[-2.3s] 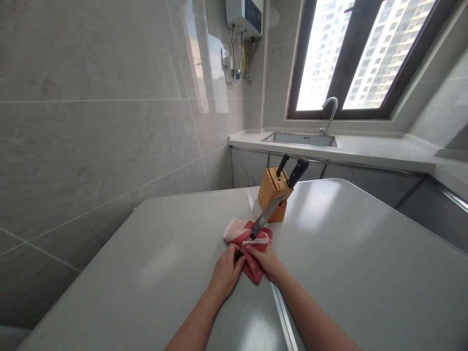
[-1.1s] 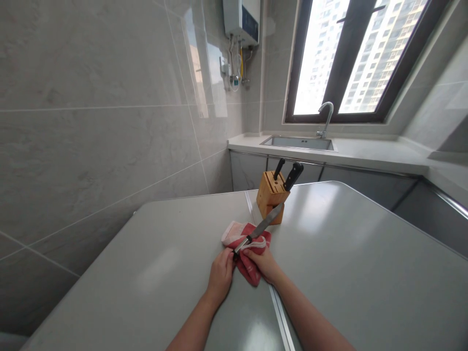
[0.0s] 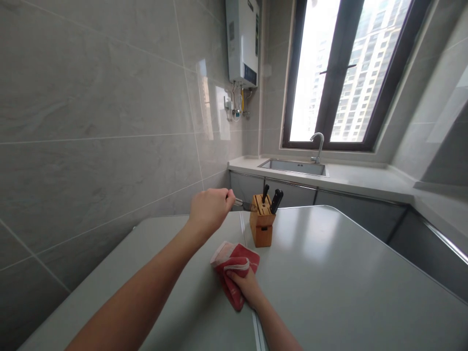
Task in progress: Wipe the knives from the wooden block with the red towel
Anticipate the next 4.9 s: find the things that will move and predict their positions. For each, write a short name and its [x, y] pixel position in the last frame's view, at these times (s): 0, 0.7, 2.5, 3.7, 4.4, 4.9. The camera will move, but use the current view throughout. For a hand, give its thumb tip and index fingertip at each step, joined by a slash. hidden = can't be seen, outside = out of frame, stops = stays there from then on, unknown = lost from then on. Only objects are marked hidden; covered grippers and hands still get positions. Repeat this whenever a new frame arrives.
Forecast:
long knife with steel and black handle: [241, 204] [266, 205] [261, 202] stops
small black-handled knife: [265, 194] [265, 194] [265, 194] [261, 174] [222, 245] [230, 261]
left hand: [232, 191]/[224, 204] [282, 198]/[262, 198] [258, 234]/[275, 229] [257, 171]/[264, 155] [208, 248]/[203, 234] [212, 266]/[211, 256]

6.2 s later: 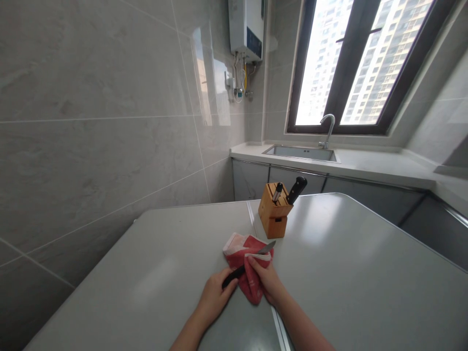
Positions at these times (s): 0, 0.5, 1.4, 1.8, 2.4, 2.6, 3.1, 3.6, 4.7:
small black-handled knife: [248, 264] [244, 264] [236, 261] [230, 260] [226, 260] [226, 260] [228, 259] [230, 259] [225, 252]
left hand: [238, 279]/[241, 277] [232, 273]/[230, 281] [214, 262]/[215, 271] [208, 259]/[207, 270] [202, 258]/[203, 270] [202, 258]/[203, 271] [206, 257]/[206, 270] [210, 258]/[208, 270] [207, 258]/[209, 266]
right hand: [251, 256]/[248, 251] [252, 255]/[251, 247] [255, 252]/[252, 246] [256, 251]/[252, 245] [257, 250]/[254, 244] [258, 249]/[254, 245] [260, 249]/[255, 247] stops

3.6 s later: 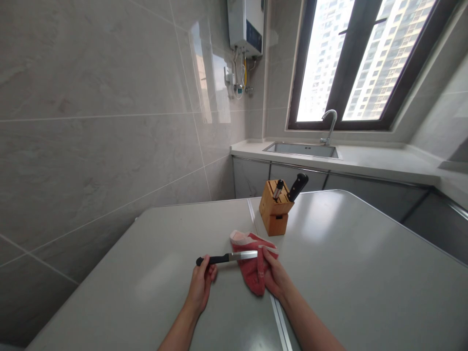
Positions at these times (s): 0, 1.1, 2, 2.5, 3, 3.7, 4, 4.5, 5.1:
small black-handled knife: [230, 256] [226, 249] [247, 264] [246, 263] stops
left hand: [211, 255]/[209, 267] [207, 255]/[209, 263] [238, 279]/[239, 283] [234, 273]/[233, 281] [231, 269]/[229, 280] [227, 266]/[228, 278] [233, 271]/[232, 280] [233, 272]/[229, 283] [230, 269]/[227, 281]
right hand: [262, 247]/[257, 245] [263, 244]/[257, 244] [248, 261]/[249, 249] [250, 257]/[248, 248] [250, 258]/[248, 248] [249, 257]/[248, 249] [250, 257]/[248, 248] [249, 257]/[248, 249] [252, 255]/[249, 247]

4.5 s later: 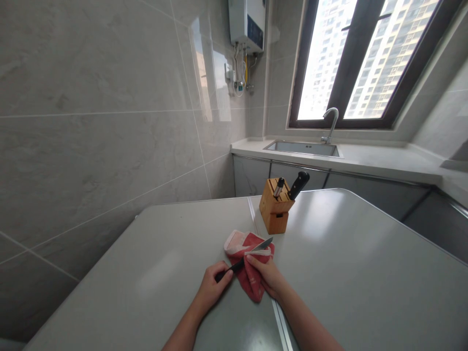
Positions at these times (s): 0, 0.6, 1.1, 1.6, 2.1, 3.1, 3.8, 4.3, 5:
small black-handled knife: [244, 258] [244, 259] [241, 258] [232, 257] [225, 257] [226, 256] [244, 258] stops
left hand: [232, 270]/[229, 281] [230, 267]/[227, 279] [222, 261]/[221, 273] [210, 255]/[213, 262] [203, 253]/[206, 261] [206, 253]/[209, 262] [233, 271]/[231, 282] [231, 269]/[225, 282] [233, 272]/[226, 285]
right hand: [249, 256]/[248, 248] [252, 253]/[249, 245] [252, 253]/[250, 246] [252, 252]/[250, 246] [252, 251]/[251, 246] [253, 250]/[251, 247] [249, 256]/[249, 247] [254, 250]/[252, 245] [260, 244]/[256, 241]

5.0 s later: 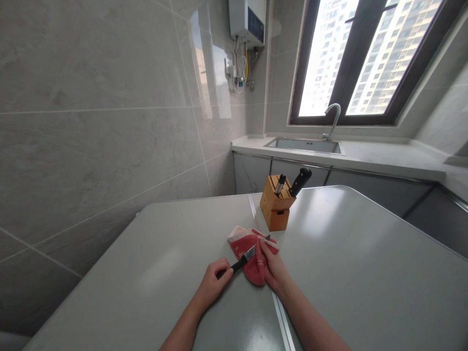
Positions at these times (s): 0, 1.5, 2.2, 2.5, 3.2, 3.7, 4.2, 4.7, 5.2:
small black-handled knife: [244, 257] [240, 255] [235, 253] [236, 254] [240, 254] [244, 255] [244, 255] [239, 254] [235, 253]
left hand: [234, 268]/[228, 281] [221, 256]/[219, 268] [216, 253]/[216, 262] [218, 253]/[218, 264] [224, 258]/[223, 269] [230, 261]/[227, 271] [230, 261]/[228, 271] [221, 256]/[219, 269] [214, 252]/[213, 262]
right hand: [261, 241]/[257, 238] [259, 241]/[256, 237] [263, 239]/[260, 236] [263, 238]/[259, 236] [261, 241]/[257, 236] [254, 246]/[251, 240] [249, 252]/[249, 242] [255, 245]/[252, 241] [258, 242]/[257, 238]

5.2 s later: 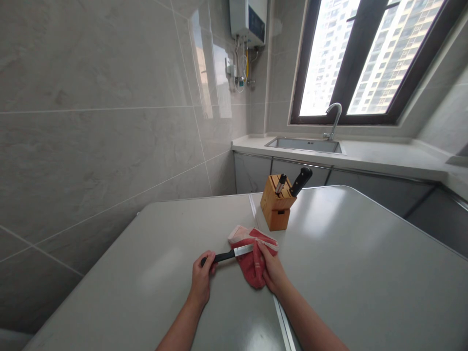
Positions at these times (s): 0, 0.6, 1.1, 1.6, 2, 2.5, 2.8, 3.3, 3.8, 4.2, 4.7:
small black-handled knife: [235, 253] [231, 253] [232, 253] [233, 253] [235, 253] [237, 254] [239, 254] [238, 254] [230, 254] [222, 245] [239, 249]
left hand: [215, 251]/[214, 261] [210, 251]/[210, 256] [213, 251]/[213, 262] [215, 252]/[214, 265] [218, 253]/[217, 267] [222, 256]/[219, 269] [224, 258]/[221, 270] [224, 258]/[220, 270] [212, 252]/[212, 257] [205, 249]/[205, 257] [227, 259]/[224, 270]

